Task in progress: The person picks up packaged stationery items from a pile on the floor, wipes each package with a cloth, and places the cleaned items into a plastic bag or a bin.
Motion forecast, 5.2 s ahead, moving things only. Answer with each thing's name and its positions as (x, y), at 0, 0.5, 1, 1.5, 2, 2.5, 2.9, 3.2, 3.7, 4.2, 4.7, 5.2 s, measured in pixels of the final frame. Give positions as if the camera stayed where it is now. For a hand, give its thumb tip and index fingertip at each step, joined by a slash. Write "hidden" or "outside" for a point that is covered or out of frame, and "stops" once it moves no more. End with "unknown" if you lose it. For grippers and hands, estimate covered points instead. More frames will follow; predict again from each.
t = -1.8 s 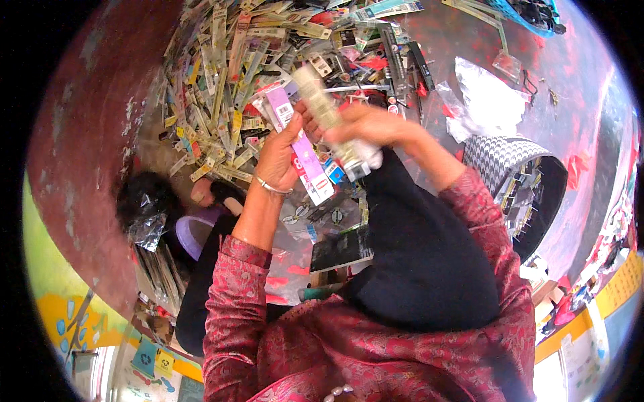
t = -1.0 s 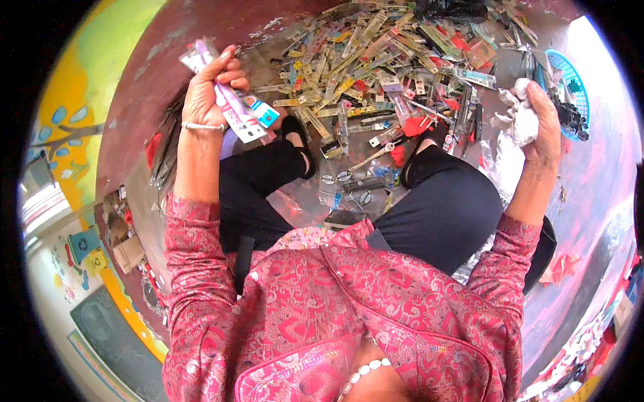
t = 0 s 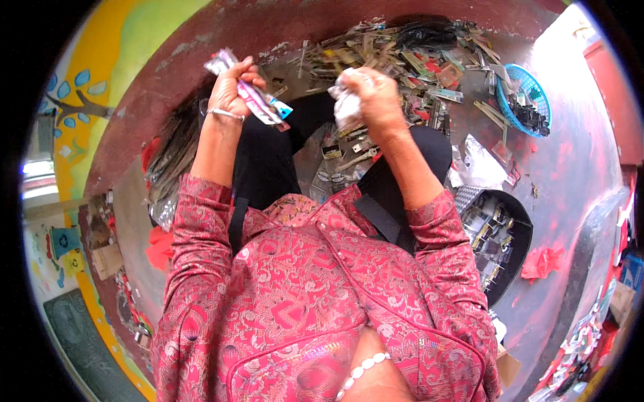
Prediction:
bundle of packaged pen refills: (249, 92) (251, 104) (210, 116) (238, 108) (311, 87) (330, 87) (331, 92) (332, 70) (339, 74) (333, 81) (335, 99) (334, 80)
white wiping cloth: (347, 103) (387, 93) (381, 90) (385, 85) (395, 71) (377, 31) (341, 36) (382, 62) (365, 67) (344, 39) (342, 43) (420, 45)
left hand: (249, 58)/(248, 61) (258, 71)/(267, 67) (209, 84)/(217, 78) (239, 75)/(248, 68) (314, 59)/(334, 61) (345, 78)/(361, 75) (354, 81)/(360, 80) (346, 66)/(361, 57) (341, 66)/(355, 59) (349, 81)/(358, 73) (351, 100)/(368, 94) (345, 74)/(355, 69)
right hand: (348, 75)/(344, 82) (397, 63)/(393, 65) (392, 59)/(389, 62) (395, 59)/(389, 63) (405, 49)/(399, 50) (378, 21)/(383, 20) (349, 35)/(350, 31) (381, 32)/(380, 49) (346, 40)/(349, 44) (344, 40)/(346, 36) (347, 40)/(352, 38) (427, 17)/(419, 19)

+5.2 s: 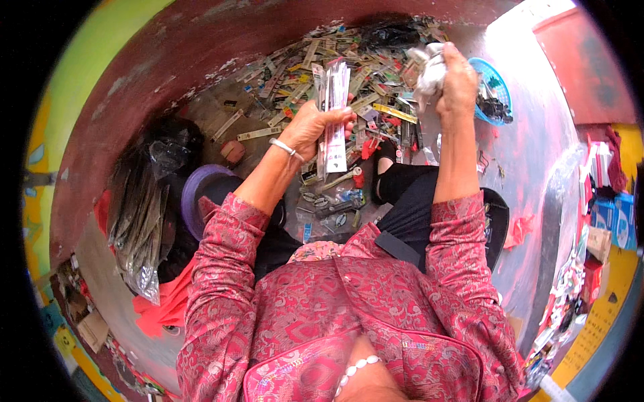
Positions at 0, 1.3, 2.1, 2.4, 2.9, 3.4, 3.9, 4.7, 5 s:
bundle of packaged pen refills: (333, 116) (311, 89) (323, 88) (326, 88) (324, 97) (329, 103) (326, 103) (317, 115) (311, 106)
white wiping cloth: (431, 74) (366, 142) (383, 141) (385, 145) (389, 153) (386, 153) (386, 157) (320, 95) (407, 101)
red and white 0.38 refill package: hidden hidden hidden hidden (317, 102) (320, 107) (320, 116) (318, 121) (302, 112)
left hand: (351, 111)/(353, 100) (303, 66)/(317, 63) (314, 65)/(340, 59) (322, 66)/(343, 69) (307, 73)/(346, 64) (313, 79)/(350, 69) (308, 81)/(352, 65) (313, 72)/(331, 74) (305, 65)/(324, 70)
right hand: (441, 45)/(430, 45) (329, 111)/(332, 128) (352, 110)/(348, 119) (349, 118)/(356, 114) (348, 123)/(355, 136) (348, 123)/(352, 137) (349, 127)/(349, 139) (323, 102)/(329, 89) (405, 85)/(403, 88)

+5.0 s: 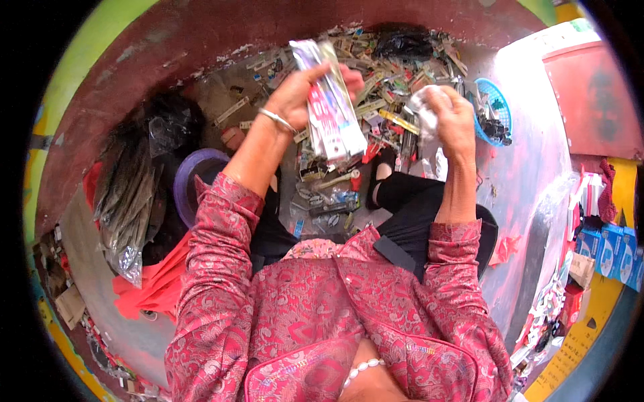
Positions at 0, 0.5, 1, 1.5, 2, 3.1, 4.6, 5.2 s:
bundle of packaged pen refills: (328, 103) (349, 135) (342, 103) (347, 94) (347, 95) (345, 93) (364, 111) (363, 115)
white wiping cloth: (423, 111) (434, 77) (379, 160) (388, 151) (397, 152) (389, 167) (396, 122) (435, 95)
red and white 0.38 refill package: (318, 107) (329, 145) (332, 109) (332, 117) (333, 116) hidden hidden (361, 107)
left hand: (329, 61)/(346, 68) (372, 116)/(377, 113) (345, 66)/(369, 71) (363, 97)/(372, 92) (359, 100)/(367, 92) (357, 86)/(364, 85) (380, 130)/(377, 118) (375, 122)/(384, 109)
right hand: (423, 96)/(420, 98) (433, 61)/(430, 66) (340, 138)/(336, 139) (355, 115)/(349, 130) (377, 99)/(379, 123) (356, 133)/(367, 137) (377, 96)/(381, 101) (440, 63)/(436, 74)

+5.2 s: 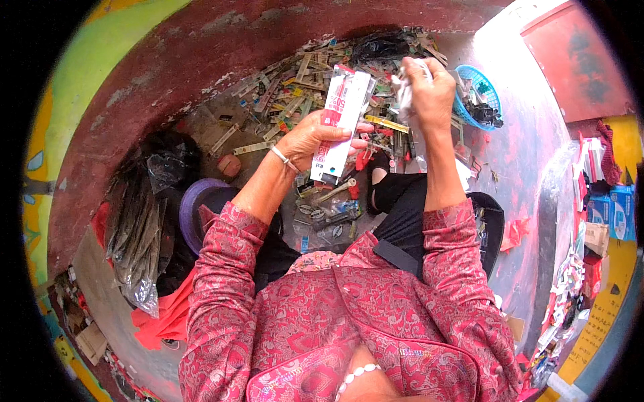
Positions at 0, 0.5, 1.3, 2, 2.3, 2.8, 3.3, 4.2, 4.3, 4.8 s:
bundle of packaged pen refills: (340, 126) (350, 140) (348, 148) (345, 142) (337, 126) (309, 103) (327, 111) (344, 122) (348, 124) (347, 137)
white wiping cloth: (408, 92) (421, 88) (439, 98) (389, 110) (347, 99) (390, 109) (395, 119) (379, 117) (383, 118) (370, 97)
red and white 0.38 refill package: (336, 119) (343, 133) (372, 92) (343, 154) (342, 140) (314, 113) (367, 123) (355, 145) (357, 143) (350, 165)
left hand: (351, 131)/(360, 116) (354, 158)/(366, 143) (349, 161)/(360, 148) (359, 131)/(360, 137) (338, 104)/(347, 109) (315, 85)/(319, 88) (340, 112)/(349, 108) (354, 123)/(365, 120) (353, 125)/(366, 121) (356, 146)/(365, 133)
right hand: (405, 60)/(404, 71) (413, 61)/(414, 68) (426, 73)/(427, 73) (372, 90)/(379, 90) (347, 82)/(357, 83) (381, 74)/(376, 94) (373, 84)/(369, 87) (365, 85)/(363, 94) (366, 86)/(364, 96) (376, 66)/(380, 66)

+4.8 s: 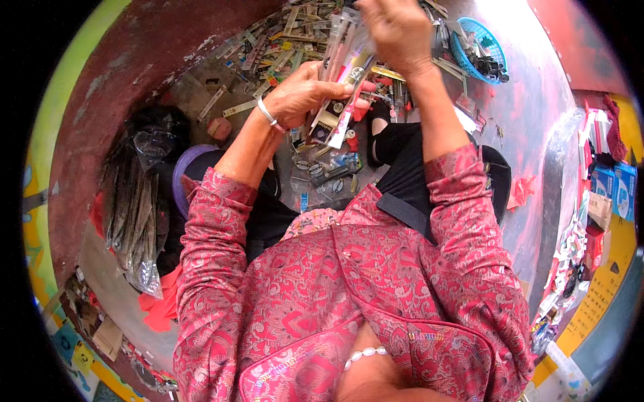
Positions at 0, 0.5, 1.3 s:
bundle of packaged pen refills: (342, 80) (296, 50) (309, 40)
white wiping cloth: (366, 35) (306, 82) (367, 83)
red and white 0.38 refill package: (347, 111) (339, 79) (325, 32)
left hand: (353, 88)/(363, 76) (308, 46)/(315, 40) (309, 30)/(326, 16)
right hand: (372, 2)/(376, 3) (311, 71)/(317, 64) (346, 57)/(342, 61)

